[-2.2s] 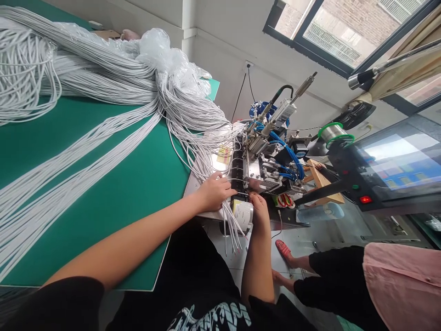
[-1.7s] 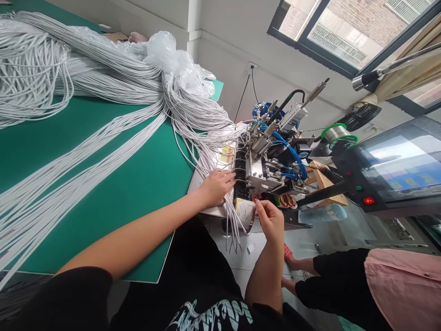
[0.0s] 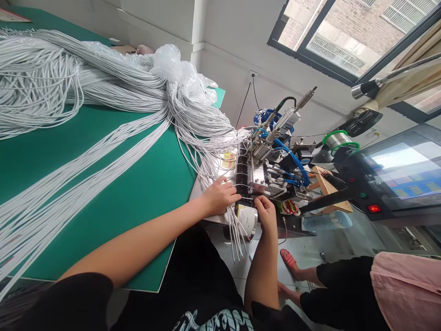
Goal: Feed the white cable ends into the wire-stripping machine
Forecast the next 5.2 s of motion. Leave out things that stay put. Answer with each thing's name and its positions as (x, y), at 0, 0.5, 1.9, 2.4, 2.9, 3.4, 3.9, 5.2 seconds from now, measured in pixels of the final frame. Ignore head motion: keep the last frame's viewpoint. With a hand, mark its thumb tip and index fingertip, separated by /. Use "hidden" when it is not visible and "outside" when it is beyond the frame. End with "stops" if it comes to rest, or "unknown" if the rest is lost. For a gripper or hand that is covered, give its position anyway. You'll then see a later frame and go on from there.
left hand: (229, 197)/(238, 197) (229, 198)/(236, 198) (230, 199)/(234, 194) (233, 197)/(235, 193) (233, 196)/(237, 186) (237, 202)/(245, 201) (236, 200)/(240, 202) (228, 199)/(237, 198)
right hand: (255, 198)/(256, 206) (255, 199)/(255, 206) (258, 215)/(257, 219) (259, 210)/(257, 213) (259, 211)/(257, 214) (262, 200)/(259, 204) (260, 200)/(258, 204) (256, 201)/(255, 206)

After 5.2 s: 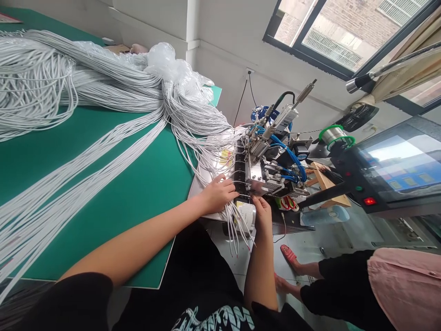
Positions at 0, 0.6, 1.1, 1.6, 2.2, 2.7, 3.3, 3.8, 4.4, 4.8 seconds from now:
white cable: (245, 195) (240, 182) hidden hidden hidden hidden hidden hidden hidden hidden
white cable: hidden hidden (252, 216) (251, 205) (250, 203) (248, 202) (249, 201) (247, 197) stops
left hand: (227, 196)/(236, 195) (238, 196)/(239, 194) (238, 196)/(241, 194) (237, 200)/(245, 200) (235, 201)/(236, 202) (234, 198)/(233, 201) (234, 196)/(240, 199) (229, 196)/(238, 197) (224, 197)/(237, 193) (224, 197)/(237, 193)
right hand: (254, 197)/(254, 202) (256, 212)/(254, 212) (249, 215)/(245, 211) (256, 208)/(255, 204) (266, 202)/(261, 198) (262, 201)/(256, 198) (258, 201)/(255, 199) (254, 196)/(253, 200) (253, 196)/(255, 203) (253, 197)/(254, 203)

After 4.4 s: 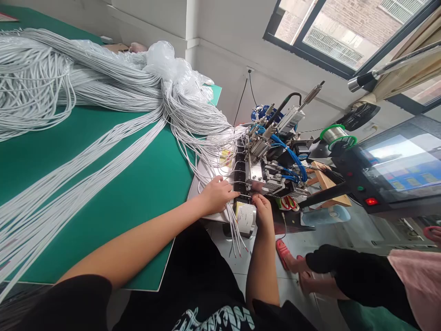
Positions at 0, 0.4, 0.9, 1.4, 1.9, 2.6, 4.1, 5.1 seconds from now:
bunch of white cable ends: (232, 221) (232, 221) (232, 219) (233, 220) (230, 220) (231, 221) (229, 220) (233, 231)
white cable: (245, 196) (245, 195) (241, 183) hidden hidden hidden hidden hidden
left hand: (224, 198)/(237, 193) (224, 198)/(237, 193) (225, 193)/(234, 189) (235, 191)/(239, 190) (232, 191)/(234, 195) (226, 193)/(239, 194) (226, 193)/(233, 193) (238, 202)/(248, 202)
right hand: (253, 197)/(255, 204) (253, 198)/(255, 204) (261, 206)/(259, 212) (255, 205)/(253, 207) (257, 197)/(253, 200) (254, 197)/(254, 204) (262, 205)/(257, 212) (245, 226)/(238, 220)

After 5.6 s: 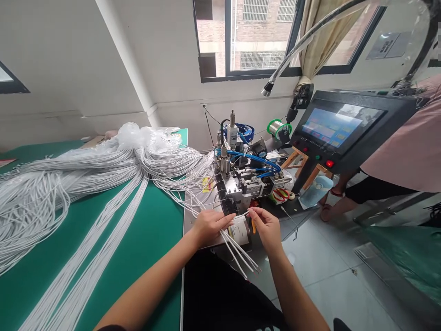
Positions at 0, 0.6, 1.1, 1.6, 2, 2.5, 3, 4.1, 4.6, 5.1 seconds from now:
bunch of white cable ends: (233, 246) (231, 239) (235, 241) (229, 242) (229, 254) (242, 260) (239, 244) (238, 236) (237, 238) (238, 241)
white cable: (242, 215) (235, 209) (236, 207) (232, 209) hidden hidden hidden hidden hidden hidden
white cable: hidden hidden hidden hidden (239, 261) (256, 236) (242, 216) (239, 209) stops
left hand: (231, 222)/(234, 217) (218, 218)/(233, 210) (220, 217)/(236, 208) (215, 222)/(225, 211) (223, 226)/(233, 222) (246, 242)/(251, 234) (237, 220)/(239, 222) (222, 215)/(236, 211) (220, 216)/(234, 210) (222, 215)/(237, 208)
right hand: (251, 211)/(247, 211) (242, 208)/(240, 210) (240, 207)/(243, 212) (249, 212)/(250, 219) (247, 266)/(246, 265) (262, 235)/(262, 238) (250, 211)/(245, 212) (244, 207)/(241, 208) (241, 206)/(242, 210) (239, 206)/(241, 211)

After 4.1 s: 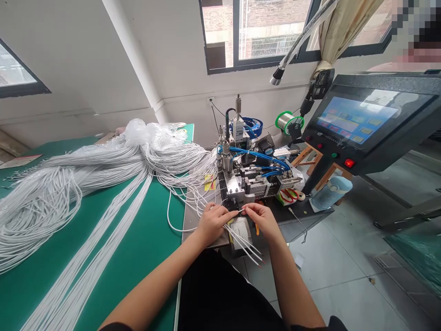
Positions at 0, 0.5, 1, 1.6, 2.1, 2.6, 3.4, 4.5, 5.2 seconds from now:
bunch of white cable ends: (238, 239) (237, 241) (238, 244) (230, 246) (233, 254) (233, 266) (229, 252) stops
white cable: hidden hidden hidden hidden (244, 261) (249, 228) (234, 213) stops
left hand: (222, 216)/(237, 212) (220, 216)/(235, 211) (222, 215)/(239, 209) (219, 218)/(225, 207) (227, 225)/(236, 222) (238, 236)/(240, 231) (223, 215)/(227, 215) (218, 217)/(232, 211) (222, 217)/(230, 210)
right hand: (245, 209)/(242, 209) (243, 206)/(244, 211) (241, 207)/(243, 212) (254, 241)/(257, 250) (254, 275)/(257, 281) (257, 221)/(255, 222) (243, 211)/(241, 208) (242, 207)/(243, 211) (242, 207)/(244, 214)

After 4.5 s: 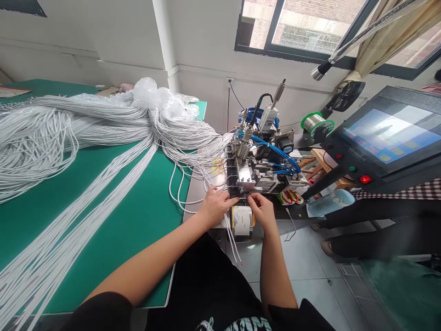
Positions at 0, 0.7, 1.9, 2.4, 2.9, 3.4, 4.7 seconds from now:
bunch of white cable ends: (230, 234) (231, 234) (230, 240) (230, 240) (230, 240) (230, 239) (248, 215)
left hand: (223, 202)/(237, 199) (227, 202)/(236, 198) (229, 203)/(236, 201) (229, 204)/(236, 204) (229, 206)/(235, 206) (231, 207)/(235, 206) (240, 219)/(245, 213)
right hand: (249, 198)/(248, 202) (248, 198)/(248, 204) (233, 234)/(222, 229) (232, 233)/(222, 228) (233, 234)/(222, 228) (232, 233)/(222, 228) (260, 216)/(251, 212)

